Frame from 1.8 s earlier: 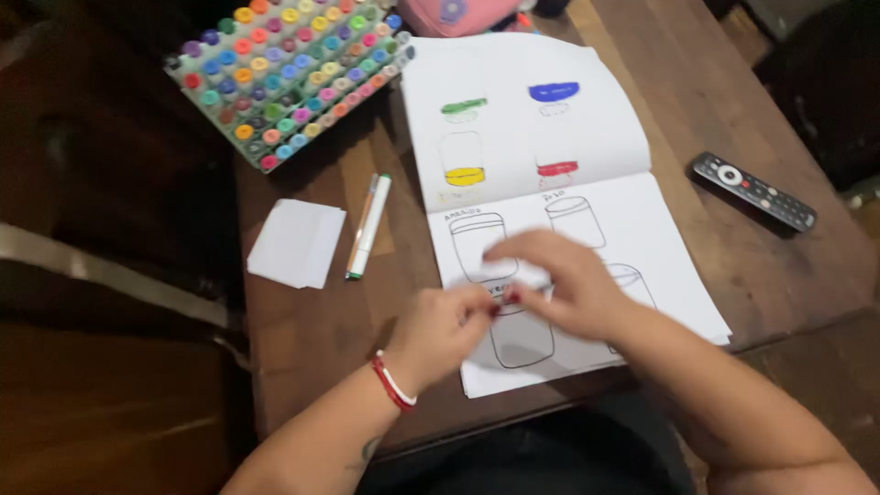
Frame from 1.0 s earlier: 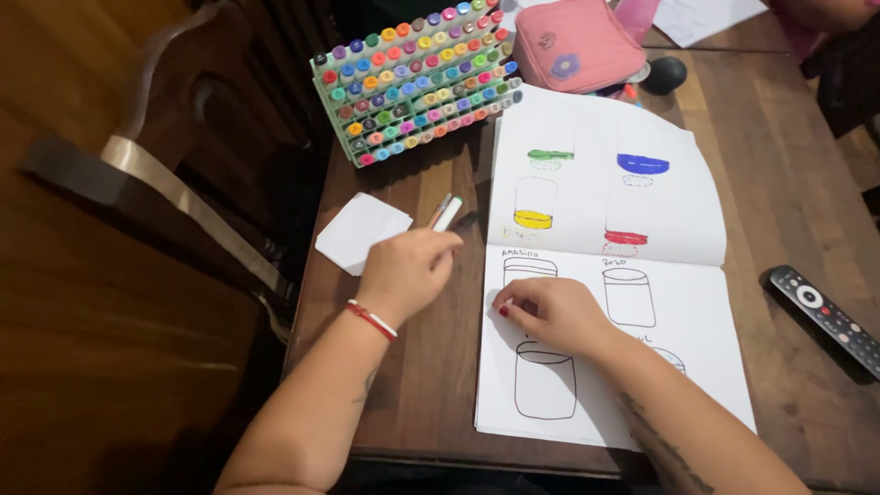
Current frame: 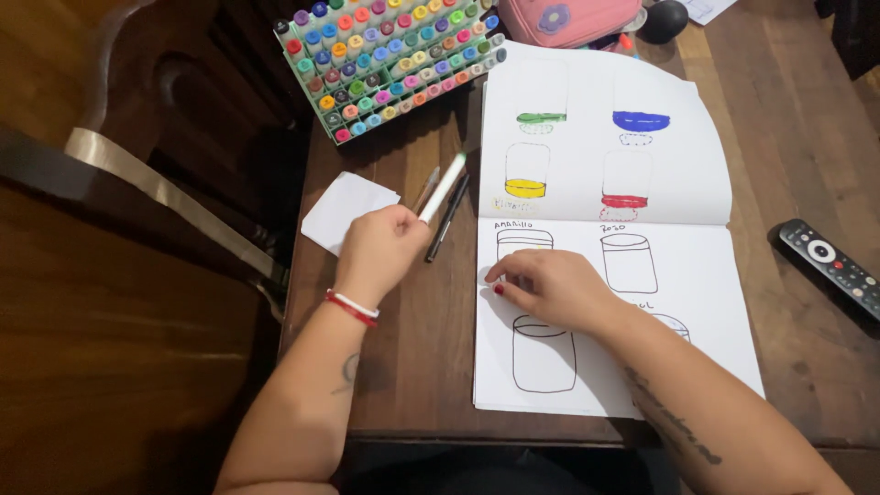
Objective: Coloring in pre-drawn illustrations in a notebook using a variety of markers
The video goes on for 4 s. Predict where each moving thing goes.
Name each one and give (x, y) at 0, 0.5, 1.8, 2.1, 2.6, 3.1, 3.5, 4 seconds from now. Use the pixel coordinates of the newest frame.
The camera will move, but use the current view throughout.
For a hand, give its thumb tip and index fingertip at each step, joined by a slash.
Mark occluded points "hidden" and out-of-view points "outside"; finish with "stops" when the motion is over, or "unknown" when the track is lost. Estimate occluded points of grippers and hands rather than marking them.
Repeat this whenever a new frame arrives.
white marker with green end: (436, 199) (454, 243) (366, 183) (384, 219) (438, 240) (394, 202) (419, 213) (510, 246)
white marker cap: hidden (511, 270) (496, 319) (489, 296) (510, 279) (528, 264) hidden hidden
left hand: (422, 229)/(418, 239) (495, 275)/(502, 255) (376, 218)/(385, 229) (404, 228)/(406, 210) (435, 237)/(428, 224) (371, 192)/(413, 184) (423, 227)/(435, 209) (503, 280)/(504, 274)
right hand: (501, 286)/(494, 281) (501, 277)/(498, 268) (497, 322)/(517, 340) (499, 299)/(481, 291) (501, 289)/(497, 289) (525, 255)/(508, 250) (548, 284)/(543, 277) (594, 325)/(595, 294)

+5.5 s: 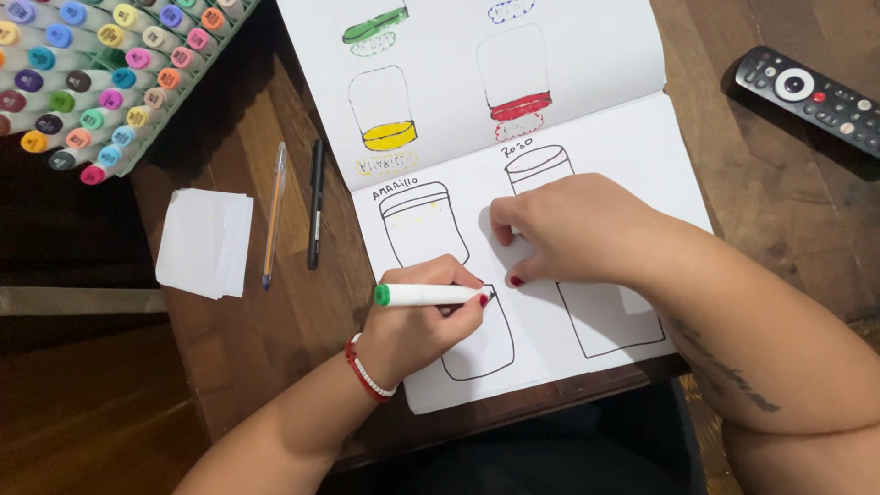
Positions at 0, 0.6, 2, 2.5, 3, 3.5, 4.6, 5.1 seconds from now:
white marker with green end: (430, 294) (426, 290) (410, 281) (404, 278) (398, 274) (394, 269) (394, 274) (415, 306)
left hand: (474, 294)/(477, 286) (470, 297)/(468, 295) (448, 306)/(445, 306) (435, 314)/(435, 312) (429, 312)/(425, 311) (424, 307)/(421, 308) (435, 305)/(428, 307) (462, 306)/(455, 306)

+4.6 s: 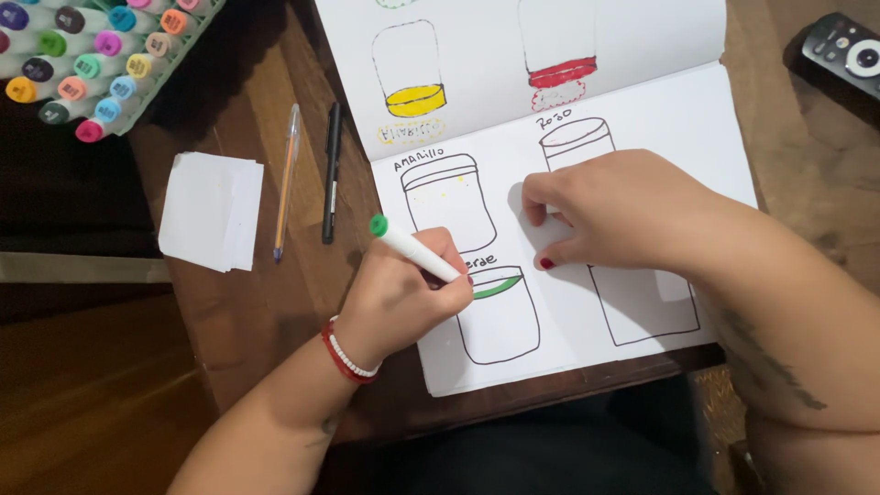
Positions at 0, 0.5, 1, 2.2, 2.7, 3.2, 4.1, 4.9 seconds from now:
white marker with green end: (417, 252) (438, 286) (432, 278) (415, 267) (411, 264) (425, 268) (429, 273) (440, 276)
left hand: (459, 286)/(452, 288) (487, 289)/(481, 288) (483, 288)/(472, 290) (463, 290)/(457, 292) (460, 287)/(450, 291) (474, 286)/(465, 291) (473, 293)/(464, 296) (497, 272)/(495, 262)

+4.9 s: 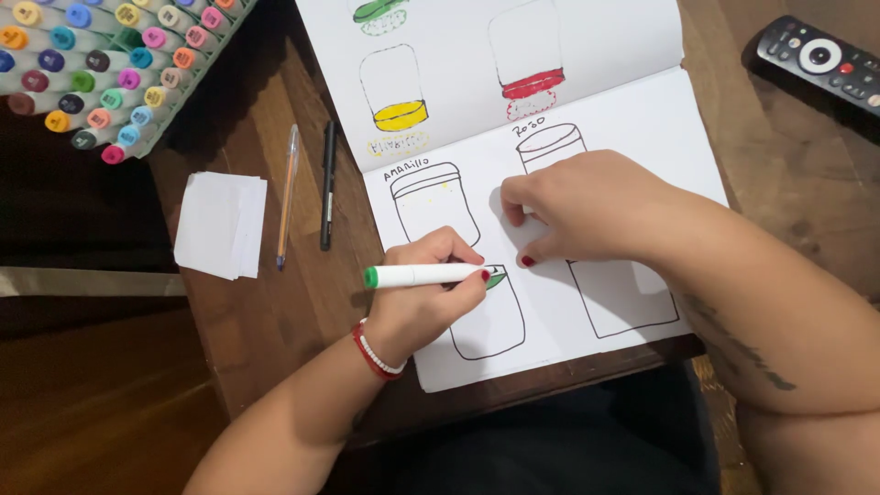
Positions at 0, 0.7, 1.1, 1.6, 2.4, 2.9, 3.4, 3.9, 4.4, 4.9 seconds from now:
white marker with green end: (426, 275) (436, 268) (427, 263) (434, 266) (415, 261) (401, 254) (396, 249) (383, 242) (434, 273) (431, 259)
left hand: (480, 269)/(478, 260) (486, 269)/(487, 261) (477, 271)/(478, 266) (479, 270)/(485, 263) (465, 275)/(465, 272) (449, 286)/(441, 284) (440, 289)/(426, 288) (440, 281)/(425, 281) (489, 276)/(482, 275) (486, 272)/(478, 274)

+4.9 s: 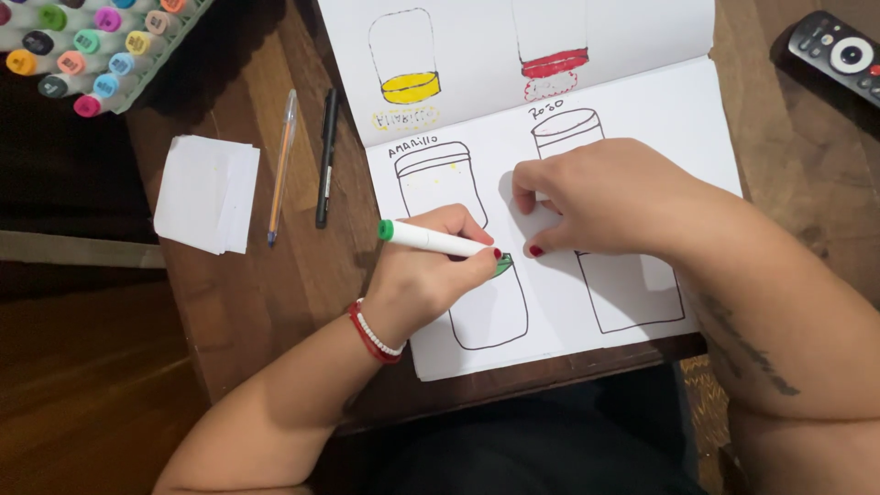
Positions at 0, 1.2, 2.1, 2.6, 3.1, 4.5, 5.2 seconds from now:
white marker with green end: (435, 241) (403, 230) (383, 222) (434, 275) (439, 270) (427, 261) (418, 257)
left hand: (492, 257)/(483, 259) (454, 262)/(451, 263) (435, 258)/(424, 263) (481, 270)/(486, 257) (487, 268)/(490, 263) (489, 260)/(484, 256) (484, 261)/(488, 266)

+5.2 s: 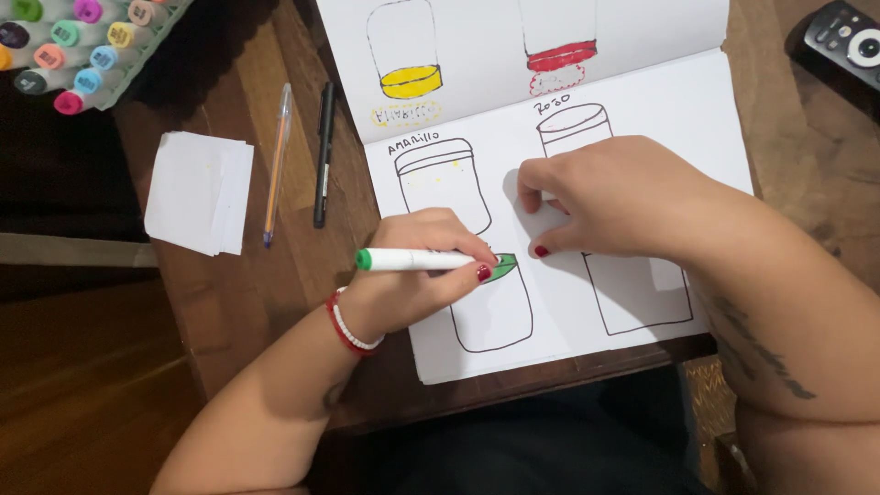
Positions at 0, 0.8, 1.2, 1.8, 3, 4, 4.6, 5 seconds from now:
white marker with green end: (418, 258) (447, 327) (443, 326) (440, 332) (388, 233) (417, 226) stops
left hand: (486, 263)/(490, 268) (472, 283)/(480, 289) (465, 285)/(473, 290) (458, 289)/(462, 291) (447, 253)/(460, 241) (440, 262)/(435, 265) stops

